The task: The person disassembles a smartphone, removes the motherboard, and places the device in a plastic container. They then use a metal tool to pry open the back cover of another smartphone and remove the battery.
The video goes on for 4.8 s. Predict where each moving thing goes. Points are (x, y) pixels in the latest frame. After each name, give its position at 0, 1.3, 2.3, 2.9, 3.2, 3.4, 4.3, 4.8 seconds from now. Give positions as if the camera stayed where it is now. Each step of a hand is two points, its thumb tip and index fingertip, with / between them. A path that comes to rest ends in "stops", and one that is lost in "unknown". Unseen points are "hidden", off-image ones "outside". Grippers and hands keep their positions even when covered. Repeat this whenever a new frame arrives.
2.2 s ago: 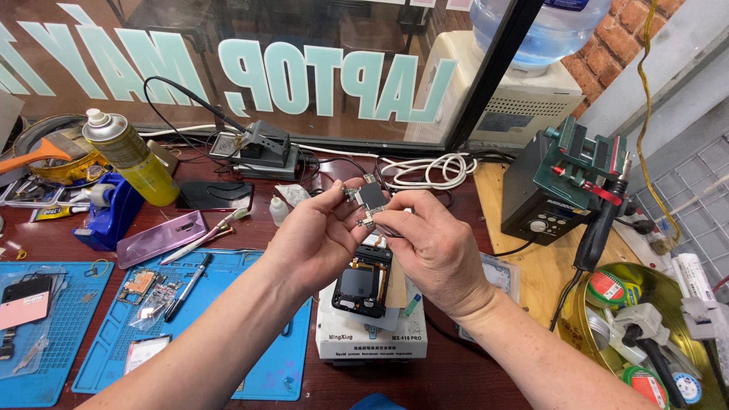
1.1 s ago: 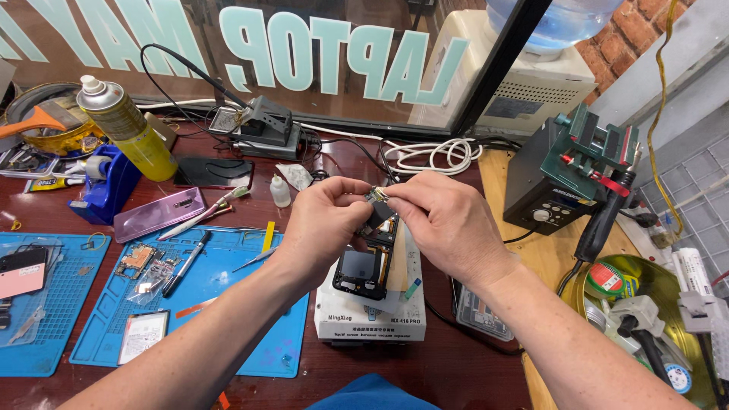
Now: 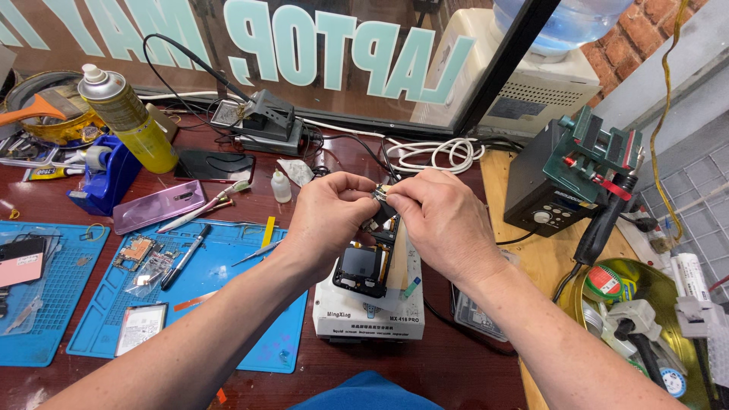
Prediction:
right hand: (391, 200)/(393, 196) (393, 198)/(395, 197) (393, 199)/(394, 197) (394, 199)/(396, 202) (397, 193)/(398, 195) (401, 189)/(403, 189) stops

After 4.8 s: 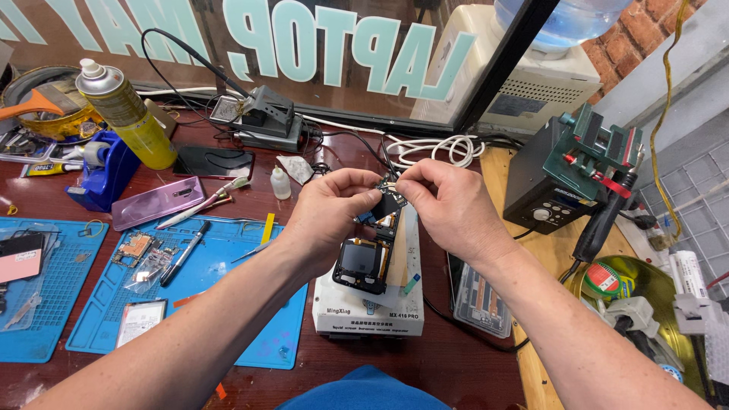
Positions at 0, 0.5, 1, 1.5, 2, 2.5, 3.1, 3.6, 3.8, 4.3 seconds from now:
black shielded motherboard: (385, 203) (290, 225) (117, 289) stops
curved metal tweezers: hidden hidden (350, 148) (433, 196) (411, 221) (412, 214) (435, 259) (429, 268) (428, 271) (428, 282)
left hand: (378, 192)/(381, 185) (283, 235)/(281, 216) (105, 293)/(105, 286) (203, 227)/(204, 226) (366, 211)/(354, 207) (362, 221)/(347, 206) (365, 207)/(351, 208) (367, 196)/(380, 185) (369, 198)/(372, 191) (352, 193)/(349, 191)
right hand: (402, 184)/(402, 183) (388, 168)/(378, 183) (345, 164)/(341, 167) (416, 205)/(418, 208) (394, 231)/(398, 223) (400, 222)/(401, 214) (431, 260)/(437, 252) (427, 267)/(431, 256) (427, 267)/(433, 255) (440, 225)/(441, 220)

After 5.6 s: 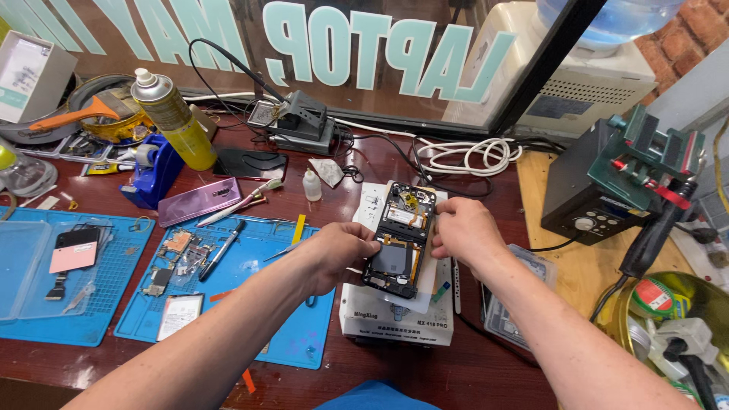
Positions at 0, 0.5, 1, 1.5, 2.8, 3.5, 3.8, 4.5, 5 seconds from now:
disassembled flip phone: (401, 239) (404, 212) (304, 213) (180, 228) (129, 231) (64, 269) (57, 264) (44, 267) (44, 267)
pink and black back cover: (75, 251) (75, 251) (75, 251) (75, 251) (55, 236) (39, 234) (54, 244) (75, 254) (65, 253)
thin black adhesive gasket: hidden hidden hidden hidden (113, 246) hidden hidden (128, 231) (119, 229)
left hand: (378, 245)/(377, 248) (380, 222)/(382, 223) (286, 228)/(293, 229) (168, 242)/(178, 242) (55, 232)/(54, 227) (37, 233)/(53, 234) (54, 241)/(70, 243) (80, 257)/(77, 251) (63, 243)/(82, 218)
right hand: (443, 221)/(432, 210) (430, 203)/(408, 203) (329, 200)/(313, 203) (207, 219)/(197, 220) (161, 223)/(158, 227) (101, 254)/(97, 260) (97, 254)/(109, 255) (113, 240)/(127, 226) (109, 231)/(119, 222)

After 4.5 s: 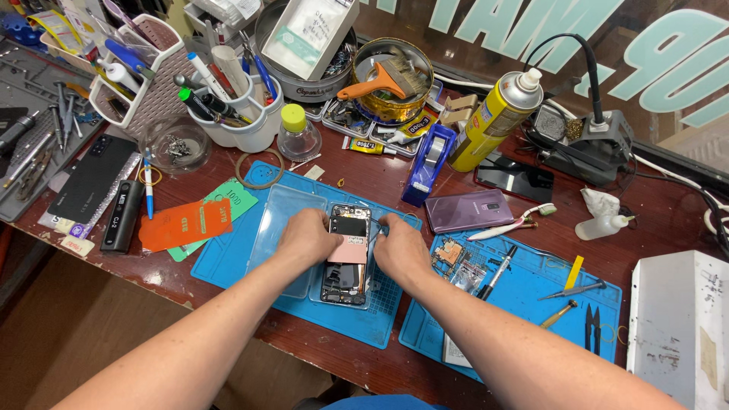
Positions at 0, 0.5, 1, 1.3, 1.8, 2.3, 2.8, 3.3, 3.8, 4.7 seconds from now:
thin black adhesive gasket: (385, 225) (375, 221) (385, 216) (389, 214) (400, 190) (427, 210) (495, 225) (445, 213) (363, 166) (363, 166)
left hand: (339, 241)/(328, 231) (327, 223)/(340, 198) (328, 221)/(341, 203) (329, 216)/(339, 203) (362, 218)/(375, 195) (388, 219)/(389, 204) (400, 232)/(404, 227) (340, 224)/(345, 219) (271, 204)/(262, 191) (308, 209)/(306, 216)
right hand: (381, 236)/(385, 220) (375, 223)/(379, 214) (397, 203)/(401, 203) (412, 206)/(415, 206) (434, 187)/(435, 188) (463, 198)/(462, 199) (533, 233)/(530, 233) (473, 202)/(470, 203) (398, 187)/(397, 186) (351, 241)/(362, 212)

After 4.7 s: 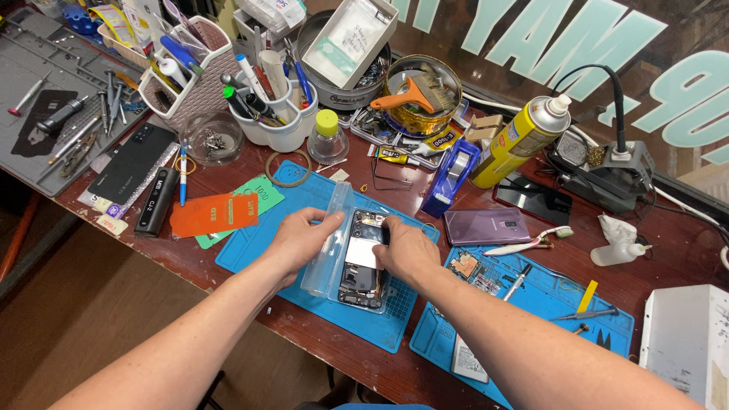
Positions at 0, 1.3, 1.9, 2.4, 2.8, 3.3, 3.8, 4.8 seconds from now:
disassembled flip phone: (366, 260) (407, 232) (453, 226) (480, 247) (465, 204) (451, 202) (349, 250) (351, 263)
pink and black back cover: (364, 246) (402, 211) (440, 204) (473, 222) (446, 180) (432, 177) (345, 233) (345, 249)
clear hinged plastic container: (347, 251) (409, 233) (457, 227) (486, 248) (468, 204) (454, 202) (350, 250) (347, 262)
left hand: (341, 215)/(336, 222) (398, 219)/(407, 213) (458, 218)/(458, 207) (485, 237)/(483, 226) (467, 191)/(456, 181) (441, 185)/(435, 179) (341, 227)/(340, 223) (456, 304)/(448, 295)
right hand: (377, 250)/(389, 223) (446, 237)/(432, 224) (497, 231)/(464, 247) (536, 198)/(486, 206) (494, 225)/(475, 235) (489, 220)/(479, 220) (445, 277)/(439, 270) (507, 319)/(518, 298)

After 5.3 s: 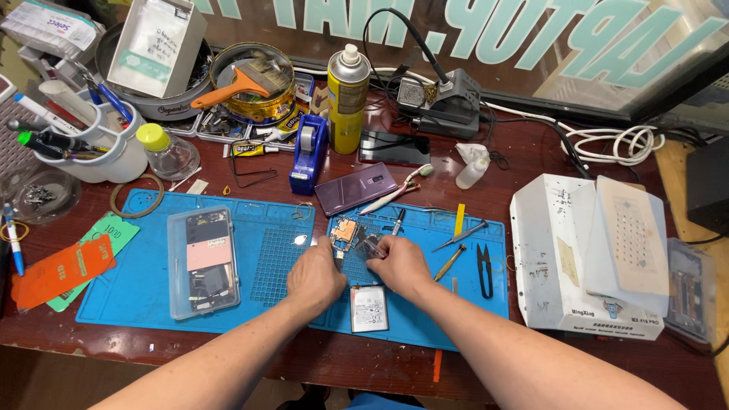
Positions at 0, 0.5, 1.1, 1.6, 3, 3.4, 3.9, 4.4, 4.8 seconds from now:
black shielded motherboard: (339, 260) (364, 238) (370, 241) (366, 237) (399, 186) (418, 191) (352, 242) (349, 256) (346, 250)
small plastic bag of parts: (368, 246) (393, 224) (414, 234) stops
copper shielded circuit board: (343, 231) (345, 229) (351, 228) (345, 229) (393, 206) (407, 213) hidden hidden hidden
left hand: (339, 273)/(327, 256) (340, 267)/(322, 246) (359, 249)/(336, 224) (355, 237)/(336, 228) (391, 181)/(399, 178) (408, 185)/(414, 186) (350, 238)/(345, 233) (348, 236)/(333, 215) (392, 154)/(393, 140)
right hand: (368, 265)/(379, 257) (399, 232)/(404, 229) (432, 238)/(441, 227) (381, 251)/(388, 221) (404, 194)/(405, 190) (422, 198)/(428, 193) (441, 231)/(436, 231) (465, 228)/(456, 229) (482, 221)/(475, 223)

